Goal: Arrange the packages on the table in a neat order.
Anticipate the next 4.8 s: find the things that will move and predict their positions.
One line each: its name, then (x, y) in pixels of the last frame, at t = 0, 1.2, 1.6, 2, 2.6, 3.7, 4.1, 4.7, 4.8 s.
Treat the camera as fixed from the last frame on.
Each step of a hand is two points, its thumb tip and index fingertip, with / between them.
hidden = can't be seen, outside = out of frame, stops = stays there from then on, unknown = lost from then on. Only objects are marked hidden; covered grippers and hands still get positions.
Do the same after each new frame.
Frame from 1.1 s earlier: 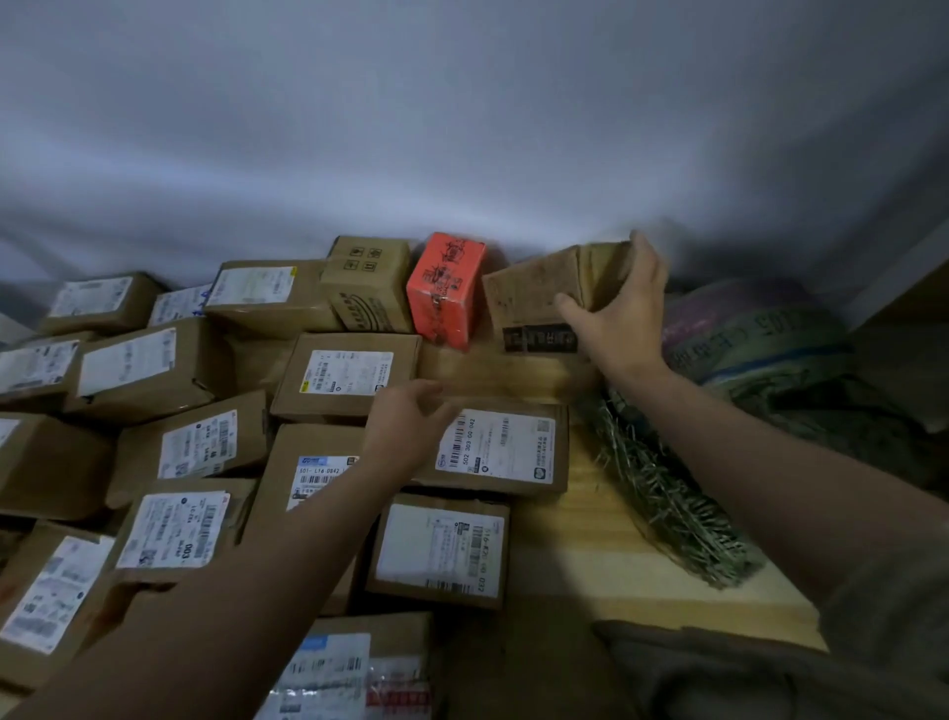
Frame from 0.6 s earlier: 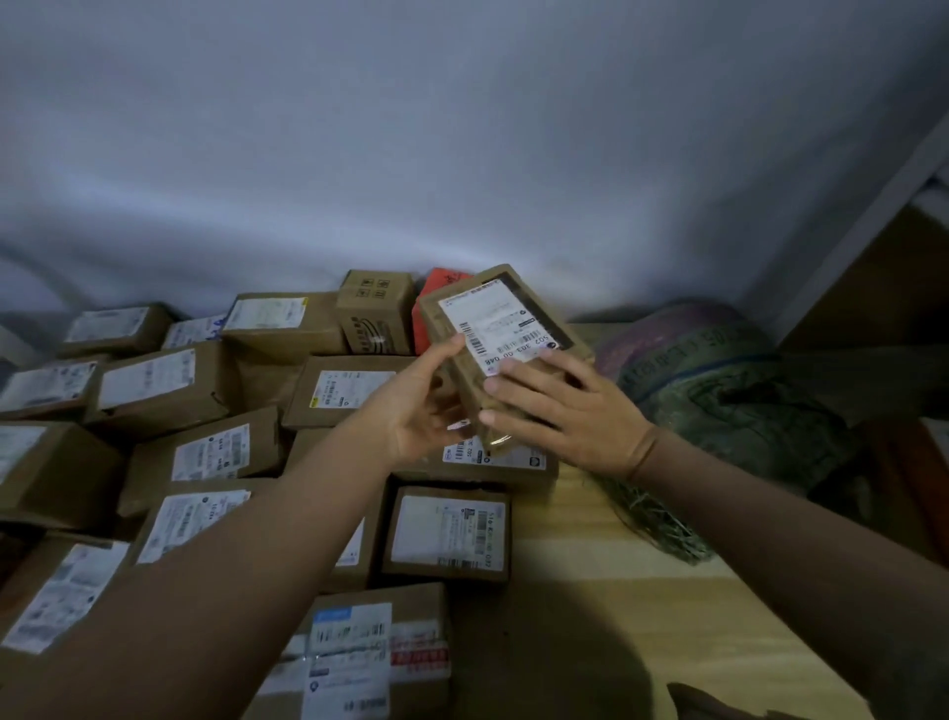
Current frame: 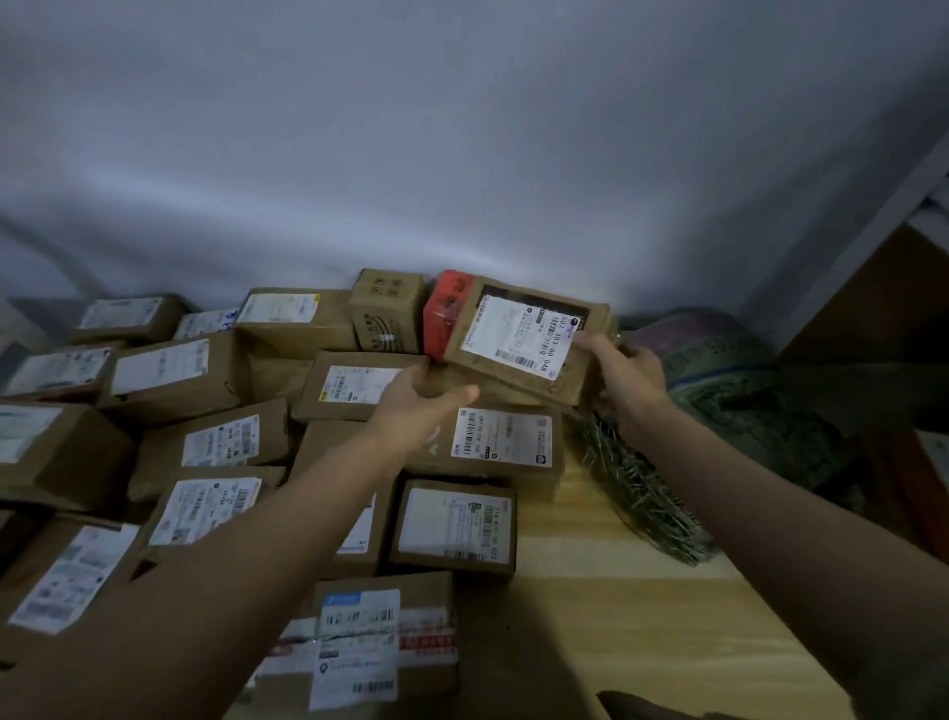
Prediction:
brown cardboard box with black print and white label: (528, 341) (504, 380) stops
red box with white label: (448, 309) (454, 306) (471, 300) (464, 303) (448, 294) (541, 323) stops
small cardboard box with printed handling symbols: (387, 309) (387, 309) (387, 309) (387, 309) (387, 309) (385, 302) (408, 303) (377, 293) (381, 291)
left hand: (478, 385)/(455, 365) (466, 424)/(451, 393) (450, 374)/(426, 356) (411, 300)/(449, 328) (420, 315)/(411, 321) (358, 362)/(358, 362) (341, 327)/(351, 361) (371, 311)/(374, 308) (376, 309)/(378, 306)
right hand: (574, 335)/(586, 345) (449, 337)/(475, 274) (472, 331)/(488, 262) (489, 352)/(512, 272) (490, 310)/(508, 304) (388, 322)/(409, 273) (425, 341)/(435, 284) (450, 299)/(447, 309) (436, 302)/(422, 321)

